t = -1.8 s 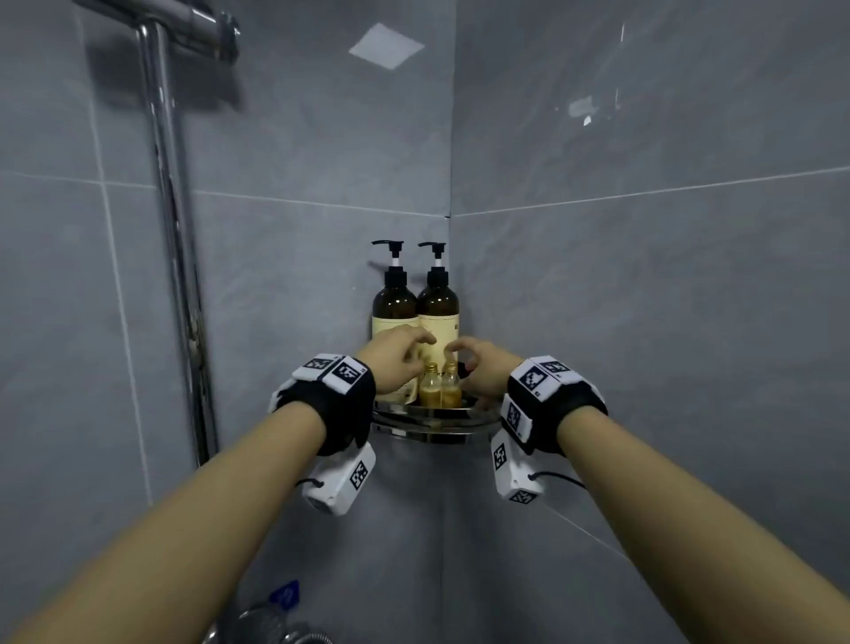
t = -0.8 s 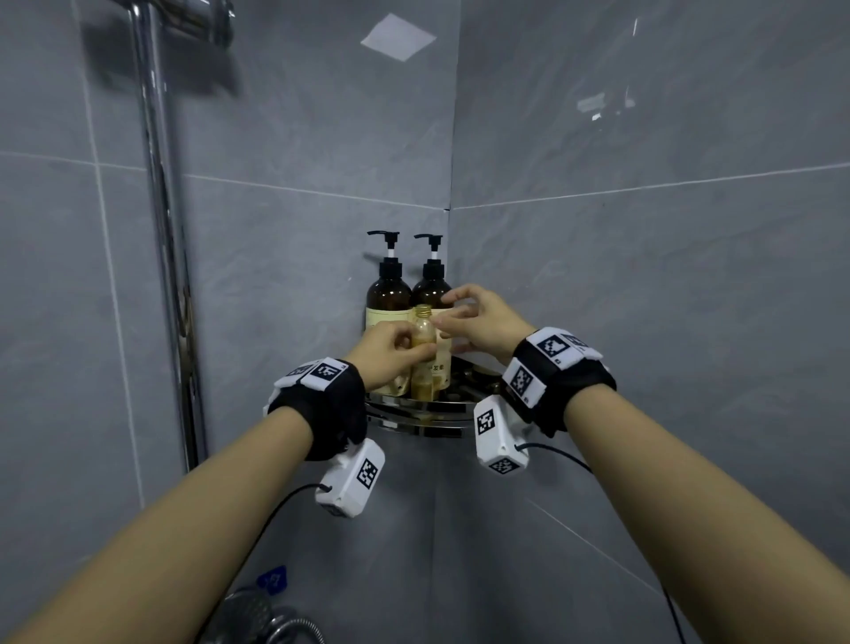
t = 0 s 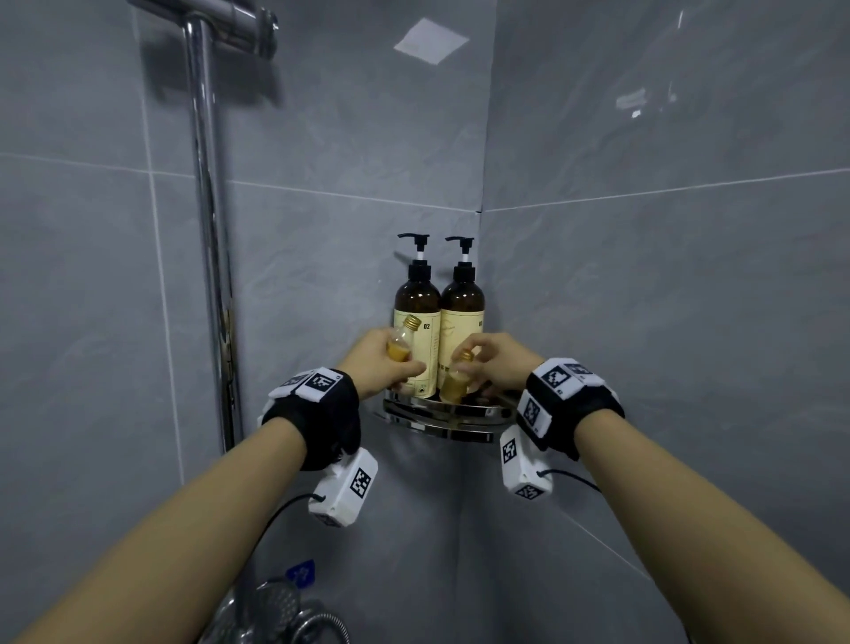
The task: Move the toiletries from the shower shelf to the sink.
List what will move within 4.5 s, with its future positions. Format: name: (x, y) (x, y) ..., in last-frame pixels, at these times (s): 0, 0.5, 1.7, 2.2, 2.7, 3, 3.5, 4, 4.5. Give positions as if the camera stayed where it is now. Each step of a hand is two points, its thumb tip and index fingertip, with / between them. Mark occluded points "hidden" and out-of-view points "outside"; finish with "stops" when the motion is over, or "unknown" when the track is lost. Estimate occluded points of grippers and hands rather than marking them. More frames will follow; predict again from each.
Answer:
small gold-capped bottle: (401, 344) (415, 328) (376, 320) (365, 328) (393, 329) (400, 330) (406, 327) (376, 288) (242, 343)
small gold-capped bottle: (457, 381) (448, 339) (399, 320) (388, 330) (418, 332) (426, 333) (434, 330) (410, 289) (284, 342)
brown pump bottle of body wash: (417, 319) (417, 319) (417, 319) (417, 319) (417, 319) (417, 319) (423, 308) (394, 282) (252, 350)
brown pump bottle of conditioner: (462, 321) (462, 321) (462, 321) (456, 316) (468, 322) (466, 320) (469, 320) (455, 283) (320, 360)
left hand: (424, 365)/(418, 357) (462, 356)/(456, 335) (415, 339)/(409, 323) (405, 345)/(404, 329) (430, 350)/(431, 340) (439, 353)/(441, 342) (451, 352)/(451, 337) (429, 313)/(435, 295) (308, 368)/(319, 341)
right hand: (454, 367)/(453, 362) (442, 329)/(431, 321) (459, 325)/(491, 298) (443, 337)/(458, 326) (454, 351)/(464, 336) (452, 360)/(453, 345) (452, 350)/(460, 334) (439, 310)/(442, 284) (335, 360)/(326, 333)

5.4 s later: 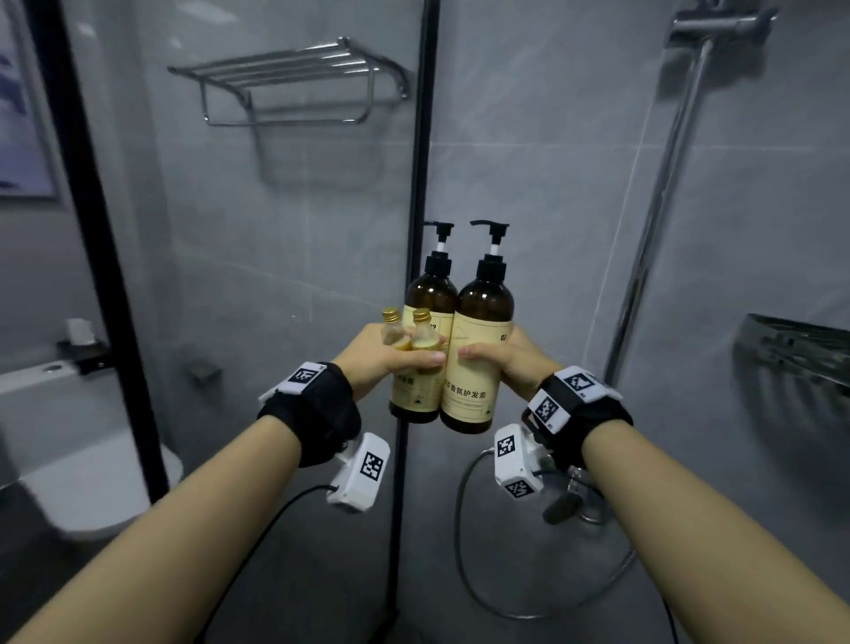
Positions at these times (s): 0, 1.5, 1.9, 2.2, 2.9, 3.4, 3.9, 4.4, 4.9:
small gold-capped bottle: (394, 333) outside outside outside outside outside outside outside outside
small gold-capped bottle: (425, 333) outside outside outside outside outside outside outside outside
brown pump bottle of body wash: (428, 329) outside outside outside outside outside outside outside outside
brown pump bottle of conditioner: (479, 339) outside outside outside outside outside outside outside outside
left hand: (442, 356)/(446, 339) outside outside outside outside outside outside outside outside
right hand: (458, 354)/(454, 331) outside outside outside outside outside outside outside outside

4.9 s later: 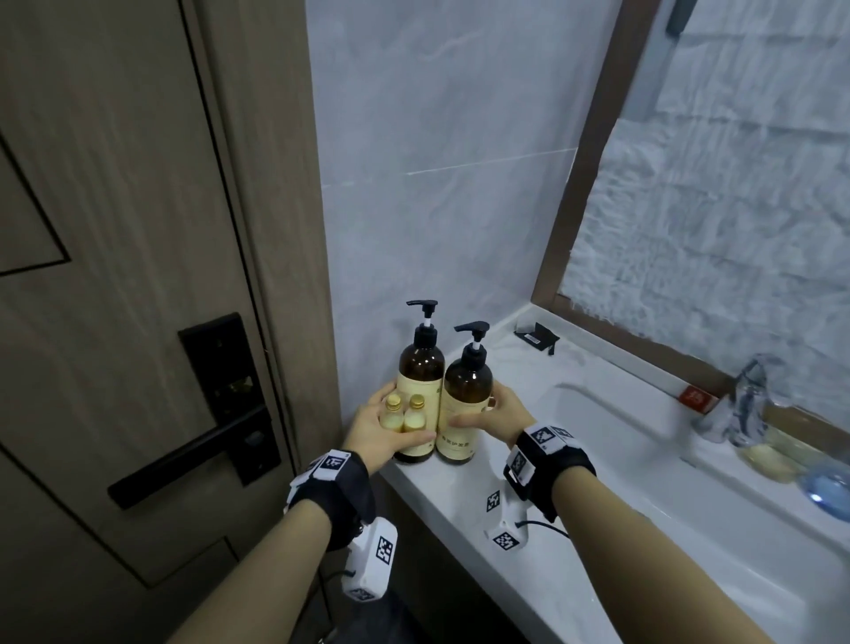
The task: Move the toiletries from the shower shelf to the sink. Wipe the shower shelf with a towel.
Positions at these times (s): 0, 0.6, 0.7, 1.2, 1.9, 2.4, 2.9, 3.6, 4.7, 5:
small gold-capped bottle: (392, 414) (396, 424) (400, 425) (401, 422) (415, 419) (435, 440) (431, 426) hidden hidden hidden
small gold-capped bottle: (414, 416) (414, 425) (416, 427) (420, 424) (451, 435) (468, 442) (450, 421) hidden hidden hidden
brown pump bottle of body wash: (420, 388) (405, 376) (405, 376) (405, 376) (405, 376) (405, 376) (405, 376) (405, 376) hidden hidden
brown pump bottle of conditioner: (465, 401) (444, 365) (444, 361) (440, 357) (440, 357) (440, 357) (440, 357) (440, 357) hidden hidden
left hand: (434, 439)/(409, 388) (433, 445)/(414, 415) (436, 448)/(411, 410) (435, 445)/(411, 402) (452, 440)/(425, 410) (439, 452)/(433, 428) (437, 432)/(420, 424) (471, 403)/(458, 406) outside outside
right hand: (447, 421)/(455, 385) (428, 383)/(451, 350) (426, 381)/(450, 352) (430, 419)/(439, 402) (443, 423)/(453, 422) (466, 433)/(469, 430) (449, 413)/(448, 408) (484, 398)/(492, 395) outside outside

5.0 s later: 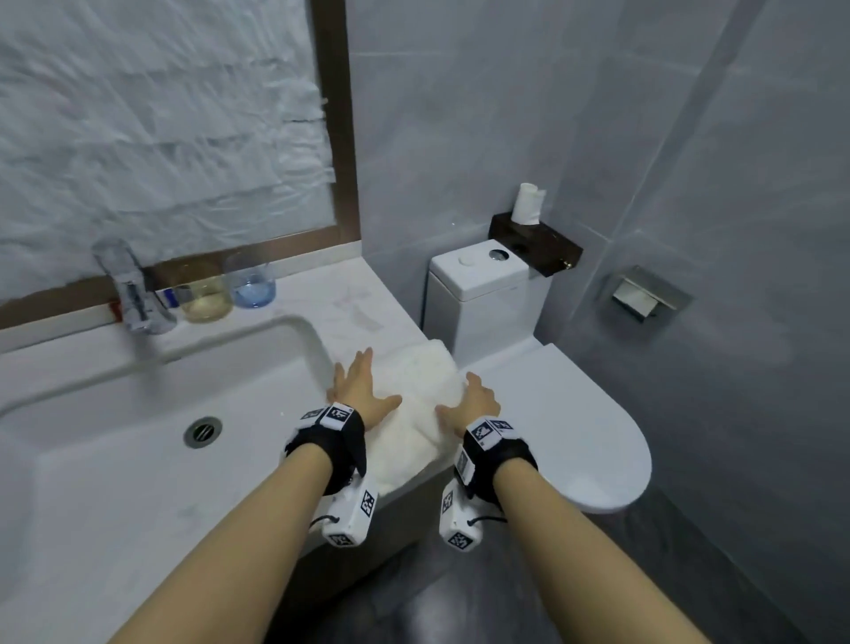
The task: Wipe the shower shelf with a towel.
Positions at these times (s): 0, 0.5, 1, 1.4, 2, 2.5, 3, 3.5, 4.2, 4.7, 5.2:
white towel: (409, 412) (410, 409) (477, 335) (548, 302) (810, 340) outside hidden hidden hidden hidden hidden
left hand: (398, 395)/(364, 349) (395, 373)/(376, 371) (508, 327)/(472, 272) (574, 270)/(556, 241) outside unknown
right hand: (438, 405)/(467, 377) (431, 377)/(442, 368) (520, 246)/(502, 237) (651, 200)/(637, 188) outside unknown

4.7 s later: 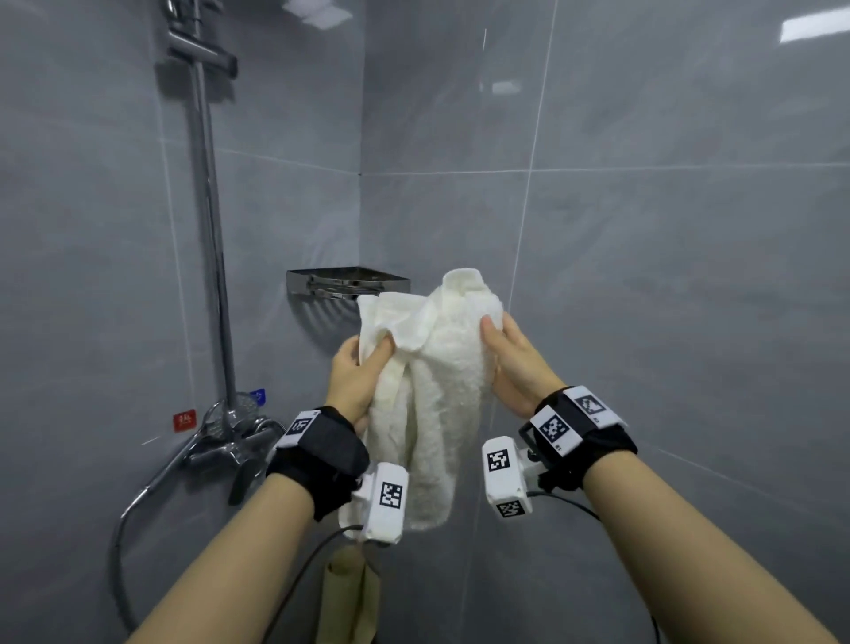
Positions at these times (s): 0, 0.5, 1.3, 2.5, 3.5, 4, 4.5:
white towel: (428, 396) (417, 389) (383, 351) (367, 346) (382, 346) (308, 350) (286, 358)
left hand: (391, 333)/(386, 338) (386, 305)/(344, 327) (376, 302)/(354, 300) (367, 300)/(347, 300) (375, 303)/(355, 305) (300, 298)/(278, 302) (264, 300)/(252, 305)
right hand: (478, 319)/(469, 309) (431, 278)/(427, 271) (419, 299)/(431, 290) (385, 291)/(394, 278) (401, 296)/(402, 284) (310, 296)/(310, 277) (275, 290)/(280, 293)

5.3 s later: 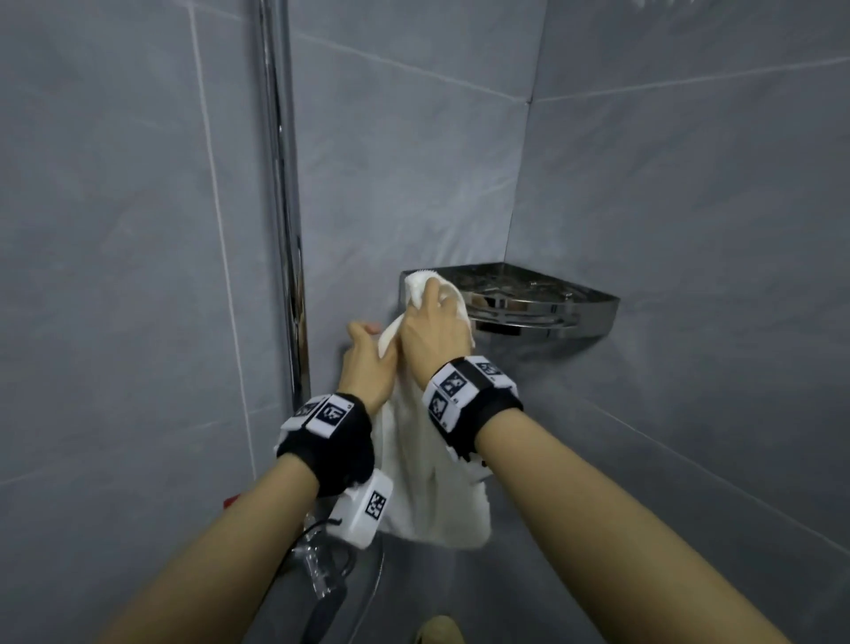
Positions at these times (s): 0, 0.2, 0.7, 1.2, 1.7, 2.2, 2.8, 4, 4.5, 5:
white towel: (422, 432) (414, 417) (539, 446) (650, 379) (656, 296) (623, 306) (607, 352) (588, 353) (583, 359) (531, 286)
left hand: (392, 333)/(376, 330) (393, 327)/(376, 325) (508, 358)/(486, 360) (594, 363)/(556, 362) (646, 352)/(598, 277) (606, 289)/(599, 257) (589, 316)/(593, 288) (561, 323)/(571, 291) (553, 319)/(565, 289) (487, 277)/(492, 252)
right hand: (419, 316)/(422, 308) (417, 312)/(416, 305) (550, 350)/(529, 310) (675, 245)/(682, 218) (664, 153)/(678, 128) (585, 195)/(597, 149) (545, 287)/(518, 299) unknown

